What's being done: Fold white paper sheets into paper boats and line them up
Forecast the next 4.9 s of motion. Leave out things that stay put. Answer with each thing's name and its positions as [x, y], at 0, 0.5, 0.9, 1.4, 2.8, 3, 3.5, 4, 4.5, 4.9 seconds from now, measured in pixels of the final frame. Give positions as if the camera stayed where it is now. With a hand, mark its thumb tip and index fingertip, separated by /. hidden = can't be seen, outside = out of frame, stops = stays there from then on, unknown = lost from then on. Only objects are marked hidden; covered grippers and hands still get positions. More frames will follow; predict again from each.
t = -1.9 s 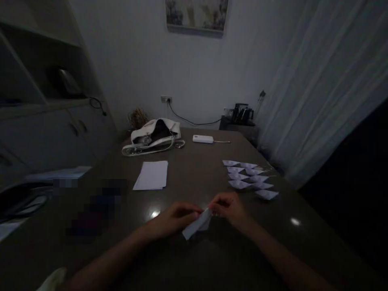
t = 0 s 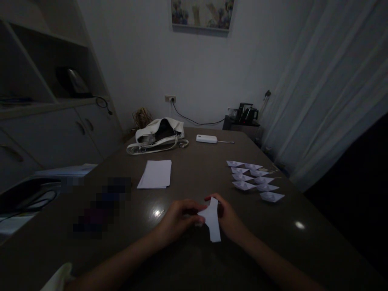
folded white paper: [212, 217] [202, 203] [204, 203] [205, 211] [206, 206] [204, 206] [199, 216] [202, 211] [200, 208] [202, 208]
left hand: [205, 221]/[208, 210] [199, 202]/[199, 202] [205, 212]/[202, 211] [201, 211]/[204, 205] [204, 214]/[203, 210] [201, 209]/[201, 212] [199, 206]/[200, 208] [204, 208]/[196, 207] [201, 204]/[194, 201] [201, 203]/[193, 204]
right hand: [203, 216]/[206, 202] [204, 212]/[204, 202] [205, 206]/[205, 212] [204, 206]/[205, 217] [205, 213]/[206, 215] [206, 211]/[206, 207] [200, 212]/[203, 218] [204, 209]/[211, 218] [206, 204]/[214, 208] [208, 204]/[213, 203]

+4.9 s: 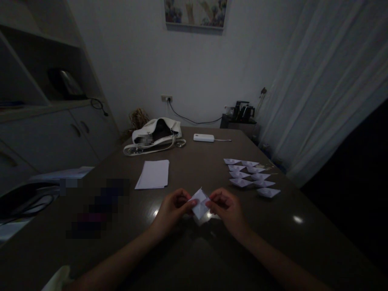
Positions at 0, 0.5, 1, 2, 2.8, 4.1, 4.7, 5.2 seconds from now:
folded white paper: [200, 205] [200, 205] [203, 213] [202, 213] [205, 218] [202, 213] [199, 220] [197, 210]
left hand: [199, 201]/[191, 202] [199, 202]/[189, 205] [203, 209]/[205, 206] [198, 209]/[197, 205] [200, 216]/[202, 217] [199, 207]/[195, 216] [201, 205]/[197, 212] [196, 199]/[191, 205]
right hand: [206, 202]/[210, 201] [206, 202]/[205, 200] [203, 206]/[203, 202] [202, 205]/[201, 205] [202, 211]/[202, 211] [201, 205]/[201, 205] [199, 211]/[200, 214] [195, 213]/[193, 222]

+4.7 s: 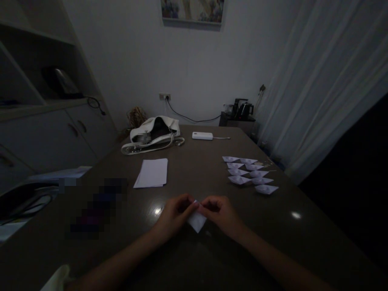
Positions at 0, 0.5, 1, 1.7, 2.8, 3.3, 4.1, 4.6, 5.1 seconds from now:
folded white paper: [197, 217] [195, 207] [194, 204] [196, 213] [201, 200] [200, 202] [200, 204] stops
left hand: [199, 203]/[195, 209] [194, 197]/[190, 203] [190, 194]/[187, 201] [195, 199]/[189, 204] [196, 200]/[199, 195] [196, 202]/[199, 201] [193, 198]/[188, 202] [198, 200]/[199, 201] [199, 205]/[202, 202]
right hand: [197, 209]/[198, 211] [193, 211]/[192, 220] [195, 210]/[199, 223] [204, 199]/[207, 220] [206, 203]/[202, 195] [206, 207]/[203, 199] [206, 199]/[210, 204] [204, 202]/[208, 199] [203, 202]/[204, 198]

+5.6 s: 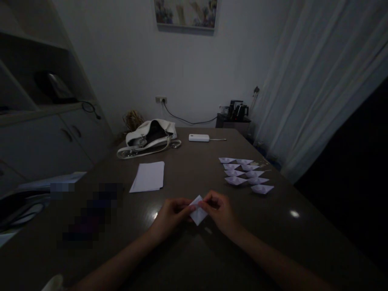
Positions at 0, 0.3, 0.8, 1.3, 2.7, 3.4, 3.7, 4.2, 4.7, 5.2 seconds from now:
folded white paper: [198, 210] [198, 211] [198, 210] [195, 205] [195, 202] [193, 208] [194, 210] [194, 205] [194, 211] [195, 207]
left hand: [198, 207]/[199, 208] [197, 207]/[198, 209] [195, 203]/[193, 211] [190, 199]/[193, 198] [191, 201]/[191, 202] [194, 204]/[195, 212] [194, 204]/[194, 214] [193, 200]/[191, 217] [195, 213]/[199, 205] [197, 211]/[197, 202]
right hand: [199, 203]/[203, 205] [199, 202]/[204, 201] [200, 200]/[203, 196] [202, 200]/[203, 196] [200, 201]/[199, 198] [198, 203]/[197, 205] [198, 203]/[198, 206] [195, 210]/[197, 217] [196, 208]/[198, 207] [196, 207]/[193, 203]

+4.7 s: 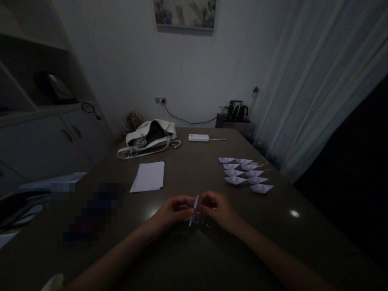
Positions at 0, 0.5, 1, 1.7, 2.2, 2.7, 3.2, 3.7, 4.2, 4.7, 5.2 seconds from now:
folded white paper: [194, 210] [195, 207] [198, 207] [189, 205] [193, 205] [194, 212] [193, 196] [193, 196] [192, 202] stops
left hand: [195, 212]/[199, 204] [197, 210]/[197, 201] [190, 201]/[192, 200] [197, 207]/[193, 205] [192, 201]/[188, 205] [195, 210]/[193, 212] [185, 192]/[182, 195] [182, 191]/[177, 193] [191, 199]/[185, 202] [193, 205]/[188, 200] [194, 209]/[191, 201]
right hand: [196, 208]/[198, 206] [196, 207]/[193, 203] [200, 205]/[196, 204] [193, 211]/[195, 206] [195, 210]/[199, 218] [194, 213]/[195, 211] [207, 194]/[205, 195] [207, 192]/[206, 194] [203, 197]/[202, 200] [192, 209]/[191, 212] [194, 207]/[195, 216]

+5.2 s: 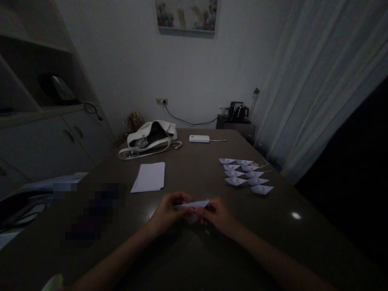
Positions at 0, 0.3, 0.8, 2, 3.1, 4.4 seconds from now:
folded white paper: [193, 205] [194, 205] [194, 205] [194, 214] [192, 216] [194, 212]
left hand: [194, 209]/[192, 201] [195, 210]/[192, 208] [192, 200]/[192, 210] [196, 210]/[194, 211] [192, 210]/[195, 207] [192, 212]/[197, 205]
right hand: [195, 208]/[195, 216] [198, 203]/[200, 217] [200, 201]/[199, 204] [198, 205]/[196, 198] [193, 214]/[194, 201] [200, 208]/[196, 198]

